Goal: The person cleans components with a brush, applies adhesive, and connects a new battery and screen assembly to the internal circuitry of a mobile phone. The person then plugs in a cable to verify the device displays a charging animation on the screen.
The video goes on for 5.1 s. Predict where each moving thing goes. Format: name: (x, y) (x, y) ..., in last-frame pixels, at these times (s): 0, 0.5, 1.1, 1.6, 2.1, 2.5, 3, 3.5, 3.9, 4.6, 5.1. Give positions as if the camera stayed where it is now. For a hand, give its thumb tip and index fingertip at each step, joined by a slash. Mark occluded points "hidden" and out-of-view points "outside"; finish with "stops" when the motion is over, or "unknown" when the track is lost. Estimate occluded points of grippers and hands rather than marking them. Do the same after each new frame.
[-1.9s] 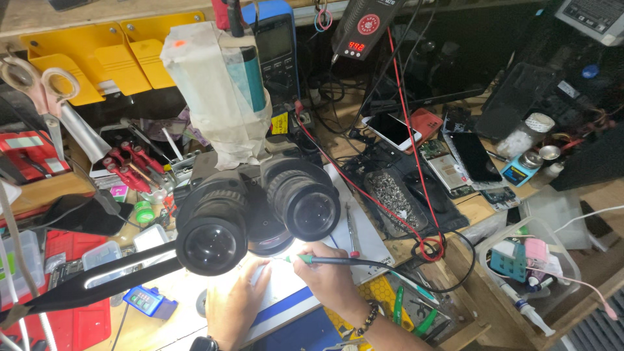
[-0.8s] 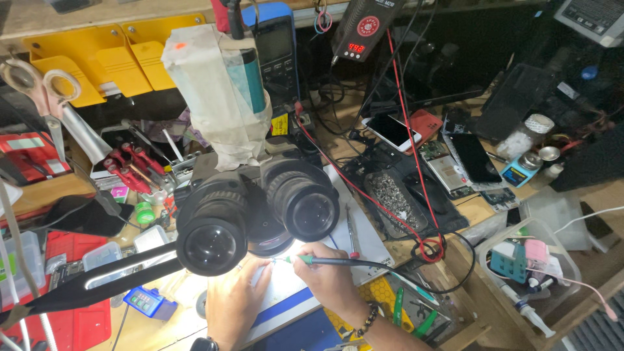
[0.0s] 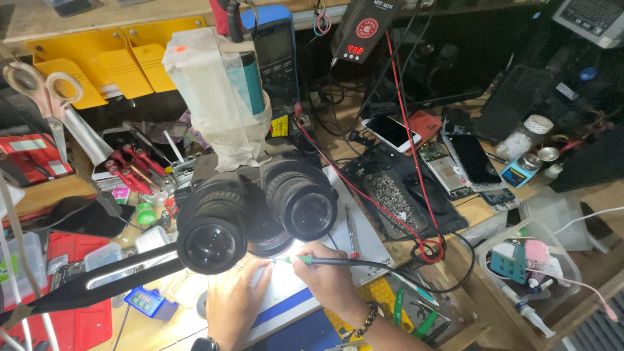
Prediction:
soldering iron with green collar: (327, 260) (326, 260) (325, 260) (328, 260) (330, 260) (343, 261) (380, 144) (340, 130) (326, 117) hidden hidden
small blue circuit board: (272, 260) (272, 260) (272, 260) (272, 259) (274, 261) hidden hidden hidden hidden (255, 262) (258, 287)
left hand: (270, 269)/(266, 264) (270, 269)/(267, 263) (271, 269)/(267, 263) (270, 268)/(267, 263) (272, 271)/(268, 264) (269, 272)/(262, 263) (272, 277)/(260, 259) (260, 267)/(257, 264) (255, 269)/(252, 258) (256, 270)/(252, 263) (249, 296)/(249, 293)

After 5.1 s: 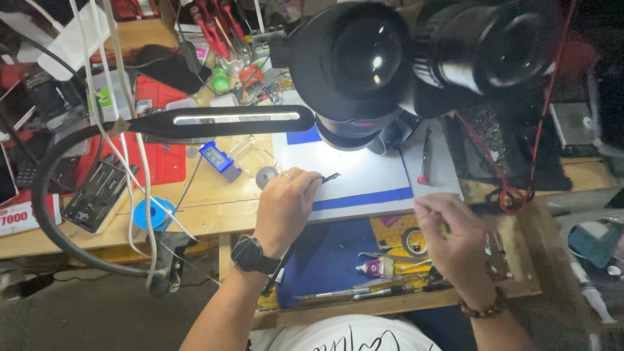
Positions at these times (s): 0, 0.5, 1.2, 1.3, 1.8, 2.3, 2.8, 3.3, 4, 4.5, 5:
small blue circuit board: (329, 178) (318, 198) (303, 208) (303, 209) (308, 206) (304, 209) (308, 208) (310, 206) (310, 207) (308, 204) (290, 208)
white and green toothbrush: (476, 236) (476, 236) (476, 236) (476, 236) (476, 236) (476, 236) (455, 240) outside outside outside (506, 196)
left hand: (318, 182)/(319, 180) (307, 203)/(307, 196) (293, 213)/(290, 212) (293, 213)/(290, 212) (296, 212)/(294, 210) (294, 217)/(294, 211) (299, 216)/(298, 208) (300, 215)/(299, 207) (298, 213)/(299, 207) (296, 216)/(299, 204) (281, 215)/(282, 206)
right hand: (418, 206)/(418, 197) (364, 254)/(362, 244) outside outside (441, 261)/(437, 254) (468, 248)/(473, 237) (478, 248)/(474, 237) outside outside outside (510, 240)/(511, 223)

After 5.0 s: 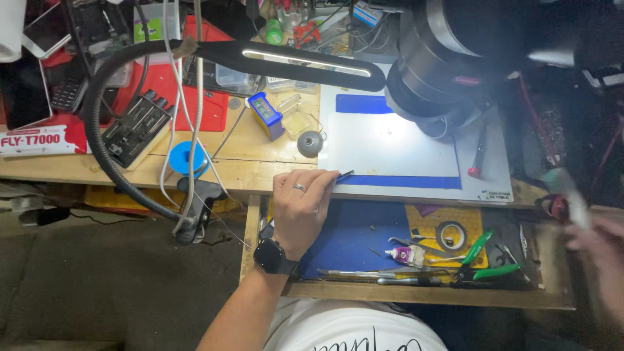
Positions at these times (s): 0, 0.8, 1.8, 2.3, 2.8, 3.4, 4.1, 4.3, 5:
white and green toothbrush: (577, 207) (379, 181) (376, 182) (396, 169) (386, 175) (388, 170) (388, 178) (395, 172) (389, 174)
right hand: (572, 253)/(577, 236) (401, 208)/(389, 188) (401, 207)/(386, 189) (415, 193)/(406, 175) (402, 202)/(388, 181) (404, 195)/(391, 178) stops

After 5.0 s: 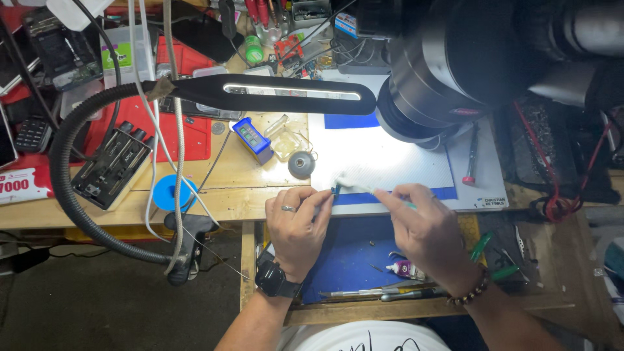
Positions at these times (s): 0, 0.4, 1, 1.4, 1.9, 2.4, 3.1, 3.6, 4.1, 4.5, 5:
white and green toothbrush: (374, 192) (373, 192) (376, 189) (374, 194) (375, 193) (374, 197) (372, 203) (371, 205) (376, 189) (382, 186) (375, 189)
right hand: (394, 208)/(380, 190) (394, 208)/(379, 191) (394, 209)/(381, 188) (394, 211)/(379, 192) (397, 210)/(381, 189) (395, 215)/(379, 195) (395, 224)/(378, 206) (395, 222)/(377, 205) (393, 212)/(376, 193) (400, 205)/(387, 186) (389, 209)/(375, 192)

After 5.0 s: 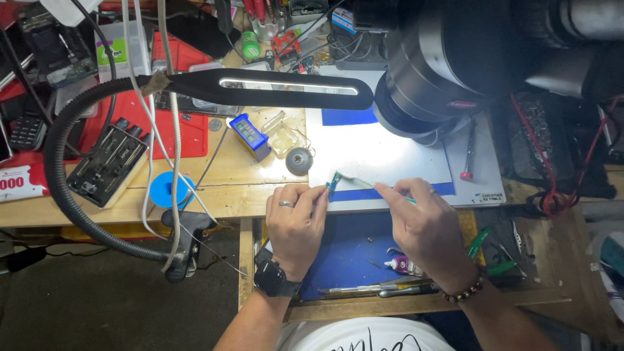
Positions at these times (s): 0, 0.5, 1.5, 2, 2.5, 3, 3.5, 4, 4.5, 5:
white and green toothbrush: (375, 187) (373, 190) (374, 191) (373, 190) (390, 185) (440, 251) (451, 253) stops
right hand: (389, 207)/(375, 189) (391, 209)/(376, 190) (393, 209)/(379, 189) (391, 206)/(376, 188) (400, 205)/(394, 189) (456, 263)/(453, 250) outside outside outside outside

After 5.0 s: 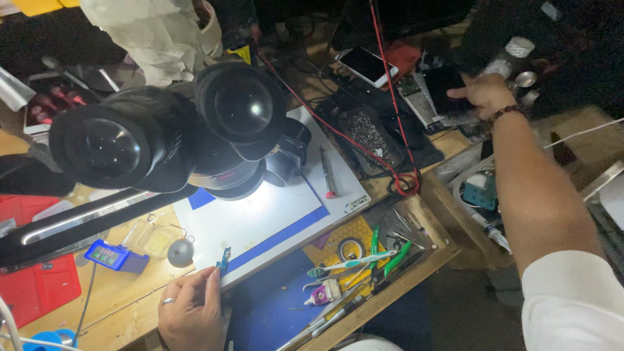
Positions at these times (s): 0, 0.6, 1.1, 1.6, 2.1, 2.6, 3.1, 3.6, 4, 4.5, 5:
small blue circuit board: (224, 260) (216, 269) (218, 259) (208, 263) (196, 269) stops
opened black smartphone: (449, 90) (436, 88) (384, 218) (229, 273) (176, 307) (180, 306) (173, 306) (174, 308) (190, 305) (193, 299) (197, 299)
small white strip: hidden (424, 116) (410, 269) (337, 280) (237, 294) (238, 300) (250, 283) (255, 264) (258, 250) stops
left hand: (215, 272)/(210, 269) (208, 279)/(203, 276) (213, 269)/(209, 269) (237, 319)/(207, 286) (158, 309)/(176, 277) (169, 300)/(180, 277) (167, 299)/(169, 279) (186, 301)/(176, 282) (197, 300)/(188, 280) (201, 295)/(194, 275) (214, 301)/(202, 278)
right hand: (449, 93)/(466, 84) (447, 82)/(445, 80) (390, 213)/(375, 210) (257, 284)/(252, 259) (245, 317)/(232, 280) (247, 303)/(243, 291) (263, 280)/(261, 274) (267, 242)/(263, 235) (255, 304)/(244, 281) (238, 322)/(228, 290) (241, 322)/(228, 295)

